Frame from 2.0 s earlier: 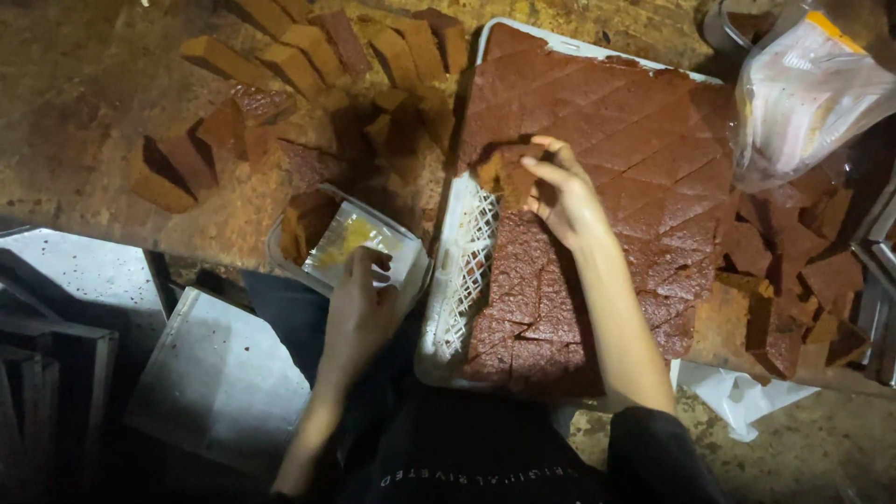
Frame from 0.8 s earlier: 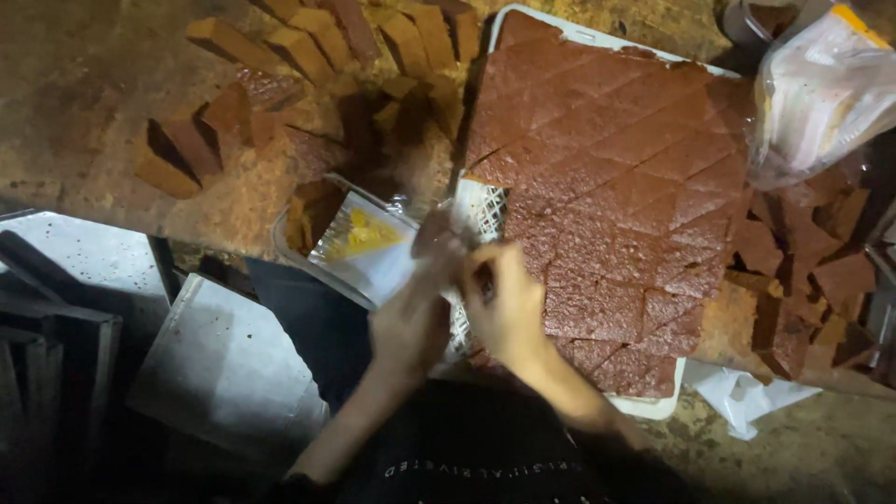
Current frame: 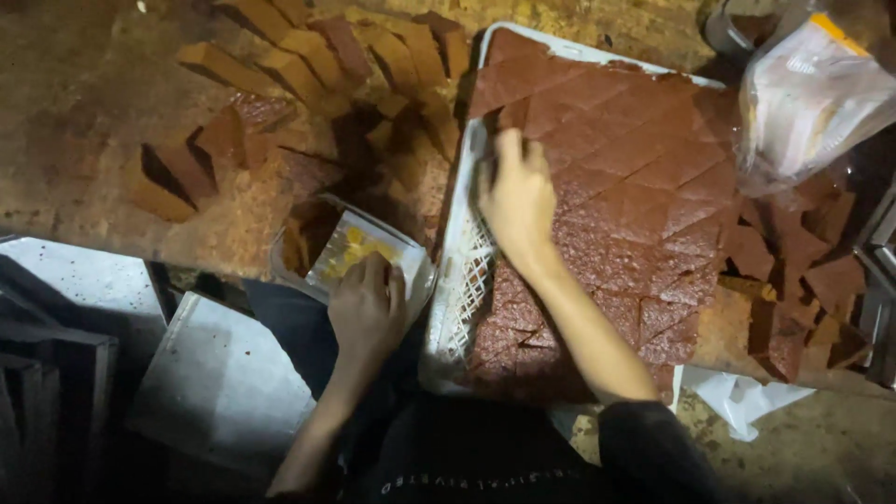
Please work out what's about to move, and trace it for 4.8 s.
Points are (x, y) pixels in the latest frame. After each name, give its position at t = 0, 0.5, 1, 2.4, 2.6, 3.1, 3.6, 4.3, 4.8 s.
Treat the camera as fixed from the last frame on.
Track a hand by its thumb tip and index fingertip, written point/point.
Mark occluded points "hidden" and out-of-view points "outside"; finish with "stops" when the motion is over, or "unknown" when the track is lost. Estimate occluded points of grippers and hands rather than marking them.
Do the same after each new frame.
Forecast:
brown cake slice: (510, 140) (649, 189) (675, 224) (644, 275) (666, 294) (654, 276) (642, 253) (521, 300) hidden
brown cake slice: hidden (596, 177) (631, 219) (626, 255) (659, 275) (643, 258) (583, 194) (583, 194) (575, 194)
clear plastic wrapper: hidden (366, 255) (375, 256) (431, 241) (449, 239) (453, 231) (454, 221) (513, 279) hidden
left hand: (395, 265)/(386, 281) (385, 289)/(404, 267) (400, 291)/(423, 263) (444, 284)/(469, 262) (459, 284)/(485, 264) (469, 284)/(494, 263) (474, 279)/(496, 261) (531, 362)/(560, 338) (424, 270)/(391, 302)
right hand: (484, 171)/(502, 144) (644, 202)/(691, 187) (704, 224)/(719, 214) (661, 259)/(674, 237) (660, 263)/(661, 236) (663, 265)/(671, 240) (655, 262)/(671, 240) (550, 289)/(551, 258) (545, 227)/(571, 193)

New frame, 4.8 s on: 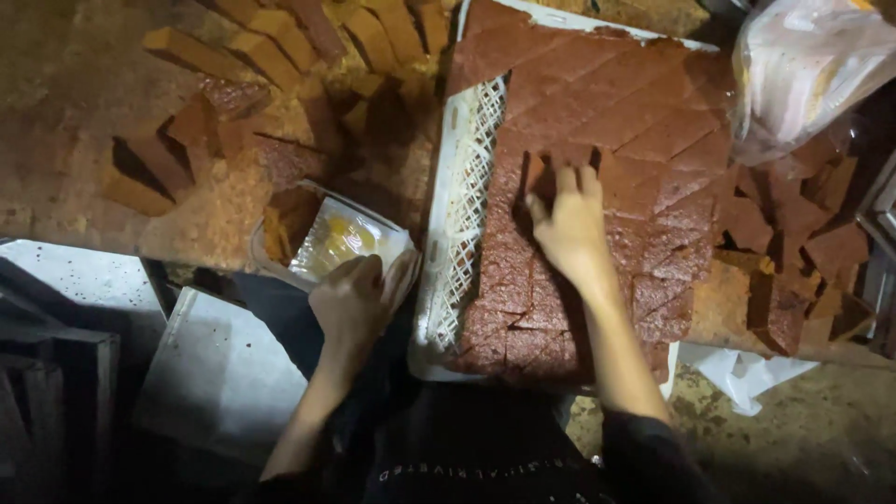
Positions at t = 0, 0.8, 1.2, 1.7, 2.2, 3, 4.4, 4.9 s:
brown cake slice: (557, 171) (515, 219) (403, 265) hidden hidden hidden hidden hidden
brown cake slice: (627, 181) (627, 181) (627, 181) (620, 188) (614, 194) (459, 278) hidden hidden
brown cake slice: hidden hidden hidden hidden hidden hidden (609, 174) (593, 215)
clear plastic wrapper: (347, 242) (347, 241) (344, 241) (574, 143) hidden hidden hidden hidden
clear plastic wrapper: hidden hidden hidden hidden (347, 243) (452, 290) hidden hidden
left hand: (404, 256)/(372, 290) (374, 261)/(365, 250) (379, 277)/(389, 232) (440, 295)/(441, 270) (378, 258)/(370, 267) (461, 329)/(476, 294) (402, 262)/(372, 292) (380, 262)/(371, 260)
right hand: (527, 207)/(554, 170) (533, 241)/(545, 213) (414, 301)/(415, 280) (582, 188)/(640, 127) (581, 206)/(614, 183) (491, 258)/(473, 204) (584, 206)/(601, 194) (587, 217)/(612, 188)

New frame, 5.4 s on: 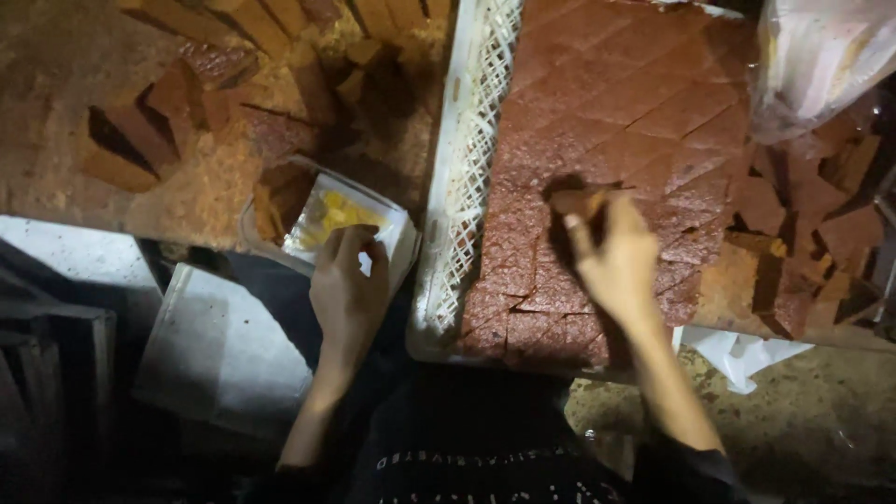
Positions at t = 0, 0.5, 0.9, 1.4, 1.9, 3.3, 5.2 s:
brown cake slice: (588, 204) (631, 200) (658, 165) (641, 174) (616, 208) hidden hidden
clear plastic wrapper: (346, 223) (338, 225) (340, 223) (342, 227) (395, 200) hidden hidden
left hand: (370, 246)/(374, 240) (370, 246)/(373, 239) (373, 246)/(375, 238) (360, 265)/(382, 226) (416, 247)/(437, 209) (380, 237)/(366, 267) (409, 247)/(398, 235)
right hand: (576, 216)/(593, 205) (655, 167)/(660, 143) (691, 140)/(725, 104) (680, 157)/(702, 122) (607, 239)/(664, 211) (542, 173)/(568, 149) outside

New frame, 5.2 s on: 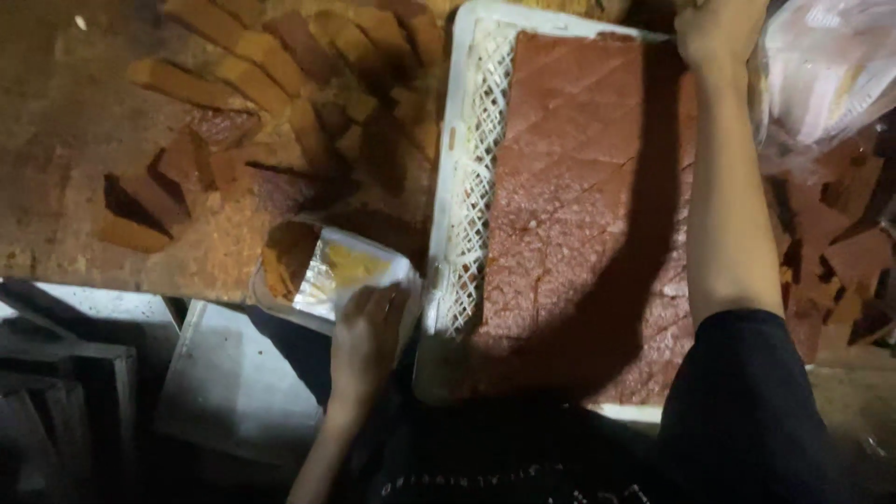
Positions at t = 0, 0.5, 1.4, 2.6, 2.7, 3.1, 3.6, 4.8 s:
brown cake slice: hidden hidden (486, 387) (487, 367) (501, 351) (576, 238) (417, 346) hidden
brown cake slice: hidden hidden hidden hidden hidden (611, 241) (582, 341) (559, 285)
left hand: (409, 300)/(398, 289) (411, 292)/(391, 308) (373, 315)/(389, 295) (384, 297)/(372, 316) (381, 309)/(369, 313) (372, 311)/(387, 287) (401, 309)/(405, 278) (379, 306)/(367, 301)
right hand: (699, 5)/outside (636, 89)/(654, 57) (521, 294)/(537, 281) (477, 415)/(472, 385) (482, 403)/(491, 377) (586, 261)/(612, 259) (441, 364)/(432, 351) (553, 302)/(563, 269)

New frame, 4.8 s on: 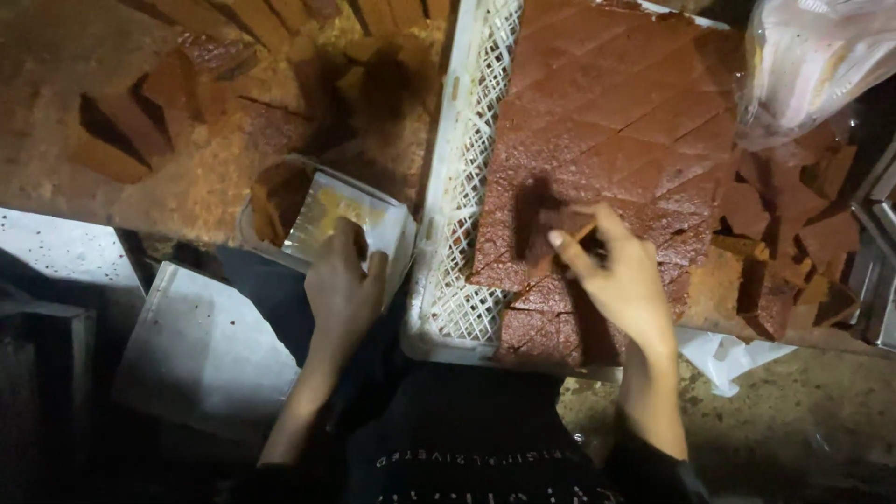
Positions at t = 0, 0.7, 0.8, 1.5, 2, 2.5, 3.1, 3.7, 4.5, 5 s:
brown cake slice: (557, 234) (431, 220) (449, 290) hidden hidden hidden hidden hidden hidden hidden
brown cake slice: hidden hidden hidden (512, 243) (557, 194) (397, 236) (431, 253) hidden hidden hidden
brown cake slice: hidden hidden hidden hidden (507, 196) (507, 196) (507, 196) (507, 196) (537, 222) (434, 274)
clear plastic wrapper: (346, 221) (445, 238) (452, 305) hidden hidden hidden hidden hidden hidden hidden
clear plastic wrapper: hidden hidden hidden (347, 222) (349, 225) (340, 216) (386, 173) hidden hidden hidden
left hand: (374, 248)/(362, 242) (457, 328)/(483, 301) (461, 343)/(484, 316) (385, 245)/(373, 255) (387, 238)/(369, 259) (373, 259)/(376, 210) (427, 244)/(444, 213) (397, 242)/(384, 248) (364, 246)/(363, 239) (385, 253)/(393, 226)
right hand: (554, 243)/(564, 213) (451, 263)/(454, 227) (484, 278)/(439, 248) (483, 278)/(514, 240) (555, 226)/(569, 224) (411, 281)/(430, 247) (451, 278)/(445, 254) (542, 165)/(601, 147) (539, 235)/(559, 215) (469, 300)/(478, 245)

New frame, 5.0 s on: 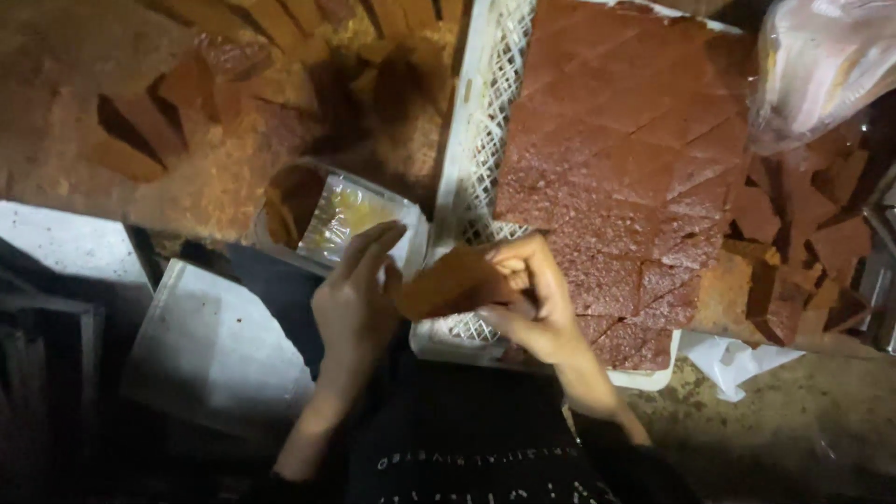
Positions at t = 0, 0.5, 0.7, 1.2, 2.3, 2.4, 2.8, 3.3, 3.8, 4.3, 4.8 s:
brown cake slice: (451, 284) (436, 243) (455, 293) hidden hidden hidden hidden hidden hidden hidden hidden
brown cake slice: hidden hidden hidden (537, 213) (682, 212) (674, 217) (436, 267) (450, 224) hidden hidden hidden
brown cake slice: hidden hidden hidden hidden (615, 212) (615, 212) (615, 212) (615, 212) (615, 212) (583, 230) (465, 258)
clear plastic wrapper: (353, 223) (430, 230) (463, 311) hidden hidden hidden hidden hidden hidden hidden hidden
clear plastic wrapper: hidden hidden hidden (361, 233) (360, 225) (358, 225) (372, 232) (441, 217) hidden hidden hidden
left hand: (401, 262)/(410, 236) (463, 317)/(479, 290) (477, 349)/(493, 323) (428, 252)/(392, 274) (391, 261)/(393, 250) (384, 261)/(391, 244) (406, 266)/(417, 229) (476, 320)/(478, 294) (412, 251)/(401, 245) (419, 241)/(389, 270) (384, 265)/(402, 234)
right hand: (484, 310)/(494, 256) (495, 280)/(495, 264) (500, 286)/(463, 256) (478, 239)/(513, 209) (699, 211)/(703, 211) (695, 230)/(692, 215) (447, 305)/(457, 278) (483, 267)/(501, 248) (679, 149)/(738, 132) (577, 230)/(589, 202) (478, 285)/(494, 249)

